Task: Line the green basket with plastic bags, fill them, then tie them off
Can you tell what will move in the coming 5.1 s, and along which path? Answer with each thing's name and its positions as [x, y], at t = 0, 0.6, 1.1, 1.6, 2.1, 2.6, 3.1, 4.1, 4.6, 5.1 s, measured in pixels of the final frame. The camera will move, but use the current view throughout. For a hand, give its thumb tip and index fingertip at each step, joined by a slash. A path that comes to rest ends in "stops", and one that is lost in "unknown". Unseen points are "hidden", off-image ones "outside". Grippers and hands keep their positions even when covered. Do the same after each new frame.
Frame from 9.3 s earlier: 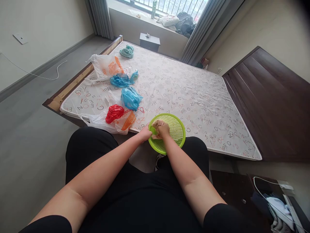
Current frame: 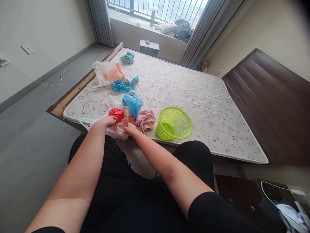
white plastic bag with orange print: hidden [125, 119] [166, 91] [166, 105] [152, 109] [164, 120] [192, 102] [179, 121] stops
left hand: [116, 123]/[117, 122] [116, 113]/[113, 110] [118, 110]/[110, 110] unknown

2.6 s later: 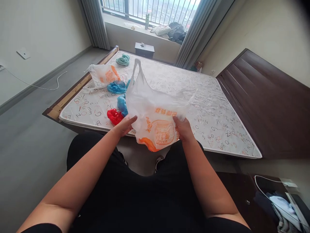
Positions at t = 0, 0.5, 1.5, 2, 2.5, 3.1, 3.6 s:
white plastic bag with orange print: [156, 118] [182, 100] [173, 120] [171, 119] [171, 121] [169, 121] [172, 117]
left hand: [140, 117]/[142, 112] [148, 111]/[146, 104] [160, 124]/[160, 123] [163, 113]/[161, 115] unknown
right hand: [172, 116]/[172, 114] [198, 109]/[201, 107] [175, 127]/[176, 122] [179, 121]/[180, 122] [187, 119]/[192, 115] [173, 122]/[174, 113] [169, 128]/[162, 125]

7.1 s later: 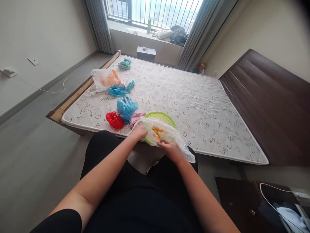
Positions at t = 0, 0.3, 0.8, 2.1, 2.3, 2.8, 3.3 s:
green plastic basket: [160, 127] [160, 131] [160, 137] [161, 143] [165, 141] [160, 138] [160, 138]
white plastic bag with orange print: [160, 133] [159, 133] [161, 137] [160, 144] [163, 143] [158, 138] [158, 138]
left hand: [148, 131]/[144, 123] [147, 135]/[144, 127] [147, 140]/[147, 126] [146, 137]/[147, 139] [147, 133]/[148, 136] [145, 129]/[145, 130] [145, 133]/[144, 128]
right hand: [160, 145]/[155, 144] [175, 140]/[175, 137] [174, 133]/[180, 125] [182, 135]/[180, 136] [182, 140]/[179, 140] [170, 135]/[163, 135] [185, 137]/[181, 137]

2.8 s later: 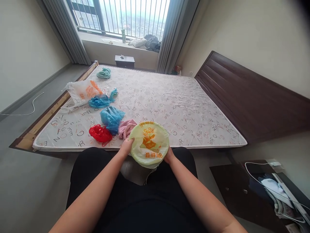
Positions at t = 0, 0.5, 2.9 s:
green plastic basket: [149, 145] [150, 145] [158, 147]
white plastic bag with orange print: [149, 144] [150, 144] [158, 144]
left hand: [134, 138]/[135, 138] [135, 141]/[134, 136] [143, 146]/[142, 139]
right hand: [161, 139]/[154, 139] [174, 138]/[171, 138] [152, 158]/[153, 159]

